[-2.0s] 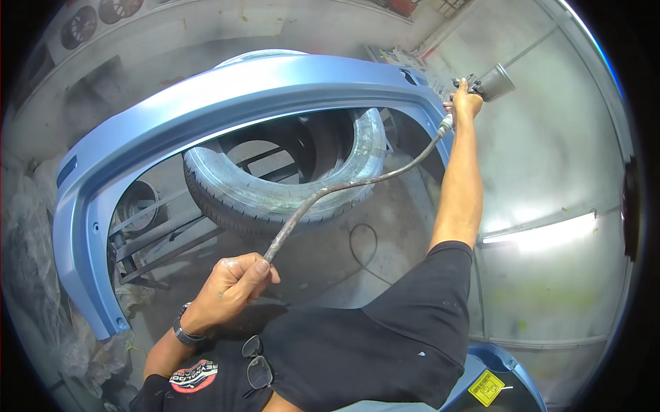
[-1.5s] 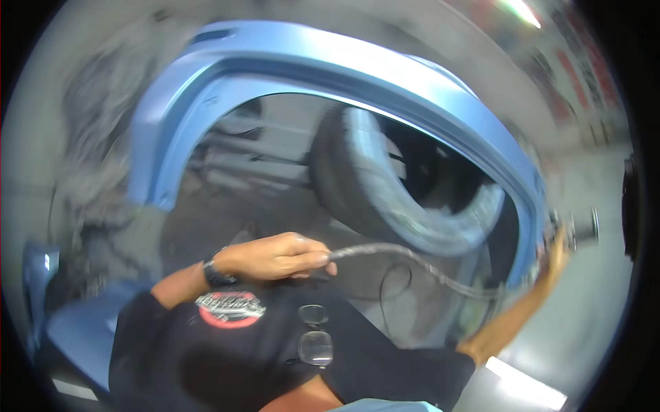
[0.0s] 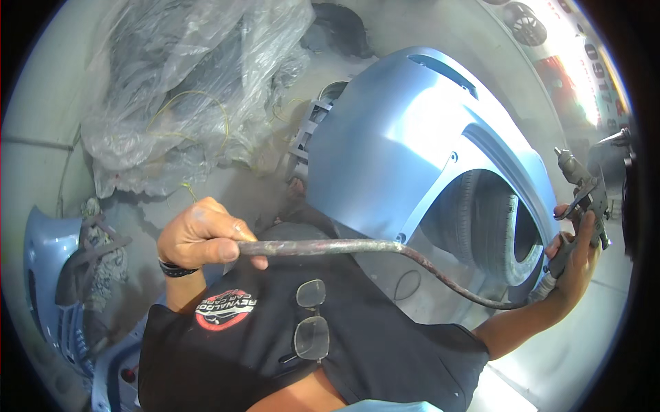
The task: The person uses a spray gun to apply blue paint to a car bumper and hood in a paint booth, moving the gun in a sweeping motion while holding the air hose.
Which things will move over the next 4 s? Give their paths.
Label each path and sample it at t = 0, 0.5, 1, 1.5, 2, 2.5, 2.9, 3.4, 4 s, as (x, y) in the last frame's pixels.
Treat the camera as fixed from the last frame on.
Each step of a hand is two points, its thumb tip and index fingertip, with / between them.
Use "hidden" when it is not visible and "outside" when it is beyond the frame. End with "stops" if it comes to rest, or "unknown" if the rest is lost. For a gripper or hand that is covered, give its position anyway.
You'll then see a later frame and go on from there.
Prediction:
metal spray gun with paint cup: (590, 191) (571, 176) (452, 24) (572, 136) (504, 313) (233, 178) (203, 245) (213, 186) (256, 114)
paint-stained air hose: (392, 247) (387, 123) (237, 35) (213, 73) (208, 110) (180, 131) (198, 125) (202, 126) (201, 113)
left hand: (233, 257)/(255, 256) (184, 104)/(209, 123) (159, 38)/(165, 65) (166, 61)/(165, 86) (160, 83)/(161, 107) (165, 88)/(162, 106) (171, 96)/(167, 112) (169, 107)/(169, 119) (166, 109)/(167, 119)
right hand: (592, 207)/(573, 204) (581, 193)/(559, 199) (439, 19)/(437, 56) (517, 132)/(493, 191) (407, 277)/(388, 293) (195, 184)/(220, 191) (191, 214)/(206, 225) (205, 169)/(216, 172) (238, 126)/(252, 127)

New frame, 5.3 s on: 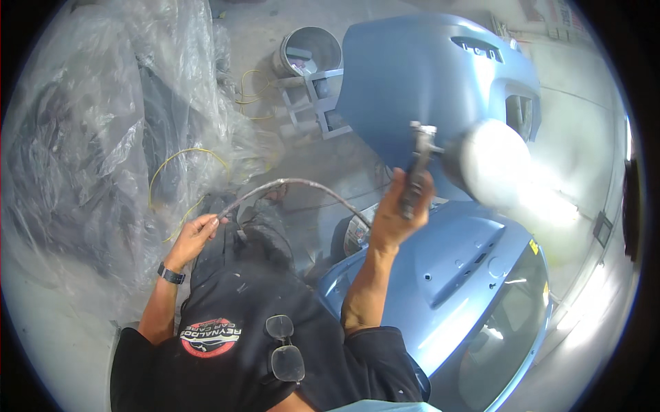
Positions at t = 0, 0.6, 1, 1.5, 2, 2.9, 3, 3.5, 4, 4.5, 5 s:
metal spray gun with paint cup: (433, 160) (348, 46) outside (324, 18) (547, 59) (558, 138) (563, 163) (494, 255) (388, 271) (383, 272) (429, 301)
paint-stained air hose: (294, 180) (255, 168) (300, 141) (253, 160) (387, 161) (420, 208) (428, 215) (355, 254) (304, 303) (320, 305) (345, 256)
left hand: (216, 221)/(225, 223) (193, 225)/(205, 224) (208, 202)/(219, 195) (191, 222)/(198, 215) (235, 213)/(248, 204) (259, 221)/(270, 210) (260, 222)/(270, 212) (228, 212)/(235, 209) (215, 199)/(213, 193) (248, 201)/(242, 194) (300, 212)/(282, 204)
right hand: (397, 171)/(415, 169) (331, 75)/(349, 77) (444, 13)/(463, 16) (314, 38)/(325, 35) (527, 54)/(527, 67) (550, 141)/(537, 138) (554, 156)/(542, 156) (479, 253)/(472, 249) (379, 279)/(366, 271) (372, 286)/(359, 285) (426, 313)/(417, 297)

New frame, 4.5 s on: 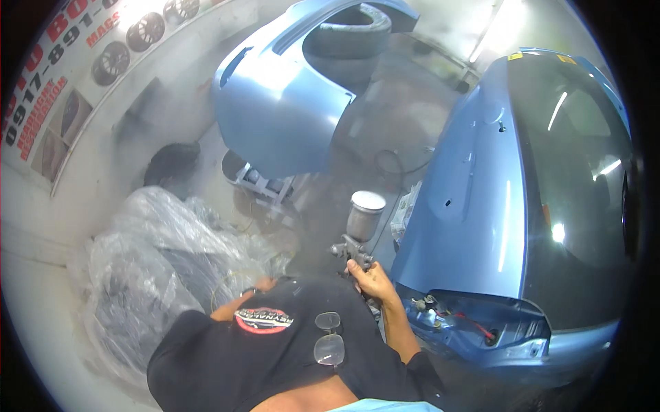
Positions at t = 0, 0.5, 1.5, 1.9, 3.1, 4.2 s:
metal spray gun with paint cup: (356, 243) (419, 223) (453, 170) (451, 164) (428, 112) (422, 161)
paint-stained air hose: (377, 319) (329, 258) (413, 250) (416, 239) (404, 185) (399, 207)
left hand: (277, 281)/(273, 279) (300, 258)/(292, 264) (300, 261)/(300, 279) (317, 270)/(321, 283) (355, 260)/(358, 276) (354, 269)/(357, 278)
right hand: (351, 262)/(351, 271) (420, 236)/(402, 233) (468, 182)/(441, 178) (459, 178)/(441, 174) (436, 123)/(429, 128) (438, 169)/(425, 167)

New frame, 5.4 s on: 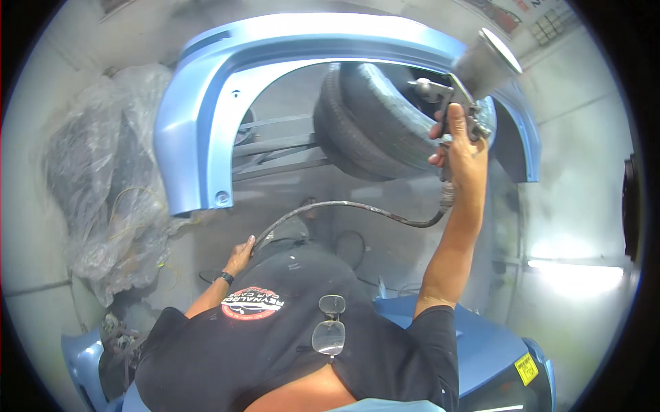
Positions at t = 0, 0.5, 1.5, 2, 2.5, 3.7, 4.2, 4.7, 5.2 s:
metal spray gun with paint cup: (460, 95) (563, 154) (593, 180) (581, 140) (592, 157) (591, 223) (598, 160) (595, 132) (579, 84)
paint-stained air hose: (351, 204) (401, 220) (437, 234) (473, 230) (518, 228) (506, 240) (523, 222) (534, 206) (519, 207)
left hand: (248, 240)/(246, 259) (290, 232)/(283, 245) (296, 233)/(285, 250) (307, 239)/(293, 256) (370, 241)/(350, 259) (351, 227)/(329, 238) (346, 238)/(324, 257) (373, 251)/(347, 270) (349, 253)/(334, 279)
right hand: (452, 105)/(437, 122) (560, 150)/(545, 160) (590, 178)/(576, 190) (596, 153)/(570, 160) (594, 156)/(584, 166) (590, 217)/(581, 221) (598, 158)/(587, 167) (593, 128)/(585, 135) (581, 80)/(570, 87)

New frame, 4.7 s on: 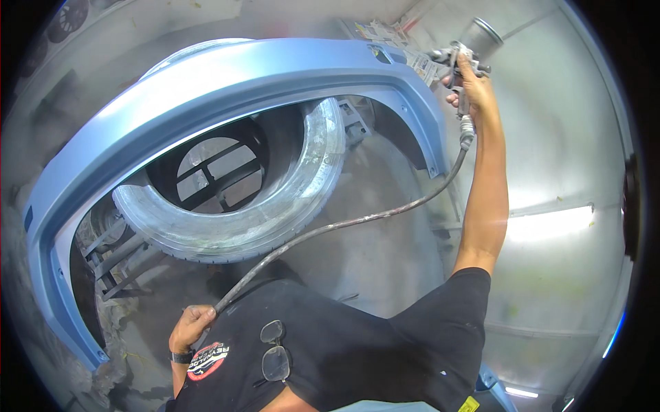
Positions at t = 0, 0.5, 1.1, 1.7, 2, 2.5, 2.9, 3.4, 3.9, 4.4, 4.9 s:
metal spray gun with paint cup: (466, 57) (384, 15) (460, 72) (72, 66) hidden (349, 22) (440, 66) (489, 117) (489, 139) (482, 137) (477, 152)
paint-stained air hose: (345, 224) (307, 246) (315, 276) (215, 305) (146, 305) (245, 323) (312, 287) (410, 229) (433, 211) (433, 200) (432, 195)
left hand: (213, 310)/(207, 326) (212, 305)/(216, 325) (204, 312)/(207, 329) (202, 312)/(206, 327) (197, 319)/(203, 333) (185, 316)/(188, 330) (210, 302)/(210, 316) (280, 269)/(274, 283) (321, 237)/(311, 253) (344, 217)/(335, 231) (356, 211)/(346, 223)
right hand: (460, 54)/(452, 66) (380, 8)/(373, 27) (454, 67)/(444, 80) (51, 80)/(103, 74) unknown

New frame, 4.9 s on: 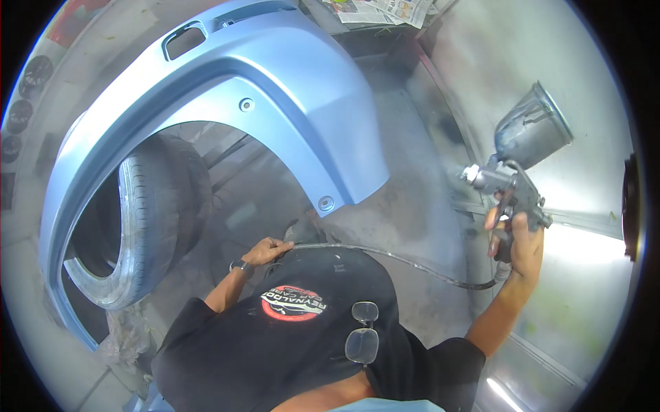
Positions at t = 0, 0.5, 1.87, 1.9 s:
metal spray gun with paint cup: (516, 180) (507, 209) (490, 104) (486, 103)
paint-stained air hose: (392, 255) (420, 234) (516, 169) (516, 164)
left hand: (293, 244)/(280, 258) (320, 239)/(311, 256) (398, 205)/(390, 224) (399, 202)/(392, 221)
right hand: (526, 209)/(506, 197) (521, 241)/(499, 208) (500, 117)/(488, 112) (496, 115)/(483, 112)

